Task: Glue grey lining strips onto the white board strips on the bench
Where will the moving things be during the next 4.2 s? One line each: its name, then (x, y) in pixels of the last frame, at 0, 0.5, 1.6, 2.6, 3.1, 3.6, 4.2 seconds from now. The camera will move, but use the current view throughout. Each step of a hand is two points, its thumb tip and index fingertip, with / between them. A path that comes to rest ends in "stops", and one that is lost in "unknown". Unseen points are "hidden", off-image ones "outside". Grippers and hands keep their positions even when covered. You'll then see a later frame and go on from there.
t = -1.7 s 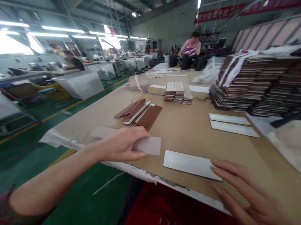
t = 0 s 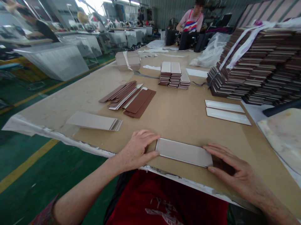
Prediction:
right hand: (211, 167)/(206, 150) (210, 167)/(204, 151) stops

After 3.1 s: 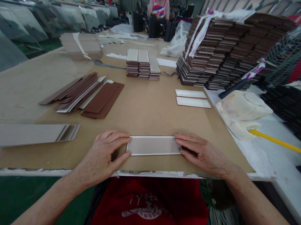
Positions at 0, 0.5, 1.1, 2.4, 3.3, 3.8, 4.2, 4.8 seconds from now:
white board strip: (154, 146) (154, 146) (154, 146) (156, 145) (146, 160) (165, 56) (153, 57) (155, 62)
grey lining strip: (154, 146) (154, 145) (154, 145) (156, 145) (146, 160) (165, 55) (153, 56) (155, 62)
right hand: (184, 150)/(174, 141) (184, 150)/(174, 140) (183, 150)/(173, 141) (175, 158)/(171, 144) (178, 171)/(169, 167) (173, 65)/(173, 65) (156, 70)/(159, 66) (172, 68)/(171, 61)

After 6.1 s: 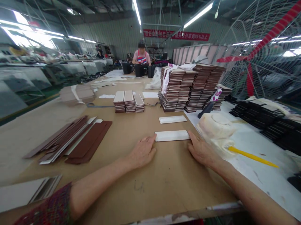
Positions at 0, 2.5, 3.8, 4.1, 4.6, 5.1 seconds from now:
white board strip: (172, 136) (135, 184) (135, 184) (135, 184) (135, 184) (135, 180)
grey lining strip: hidden (50, 194) (145, 170) (143, 177) stops
left hand: (154, 149)/(155, 136) (49, 209)/(59, 183) (115, 202)/(116, 174) (114, 200)/(115, 174) (115, 196)/(117, 175) (115, 195)/(119, 178)

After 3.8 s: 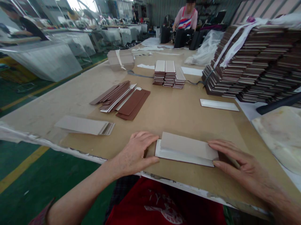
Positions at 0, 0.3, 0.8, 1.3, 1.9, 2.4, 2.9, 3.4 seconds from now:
white board strip: (183, 157) (183, 157) (183, 157) (182, 151) stops
grey lining strip: (189, 146) (185, 151) (183, 151) stops
left hand: (158, 160)/(160, 139) (157, 158)/(159, 139) (158, 156)/(160, 140) (158, 155)/(161, 143) (158, 155)/(161, 144) stops
right hand: (215, 163)/(209, 146) (212, 165)/(206, 148) (209, 164)/(202, 148) (208, 164)/(201, 148) (211, 165)/(202, 149) (212, 164)/(202, 149) (213, 163)/(201, 148) (211, 164)/(201, 151)

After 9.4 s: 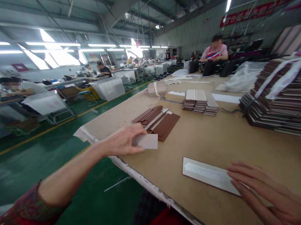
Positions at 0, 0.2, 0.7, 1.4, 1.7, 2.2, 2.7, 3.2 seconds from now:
white board strip: (210, 175) (210, 175) (210, 175) (210, 175) (210, 175) (216, 176) (222, 177) (227, 179)
grey lining strip: (144, 141) (185, 168) (235, 153) (216, 181) (215, 181) stops
left hand: (144, 150)/(147, 138) (180, 175)/(182, 161) (191, 174)/(190, 147) (187, 180)/(189, 157) (187, 181)/(189, 157) (186, 176)/(190, 159) (186, 175)/(191, 165) (186, 176)/(191, 166)

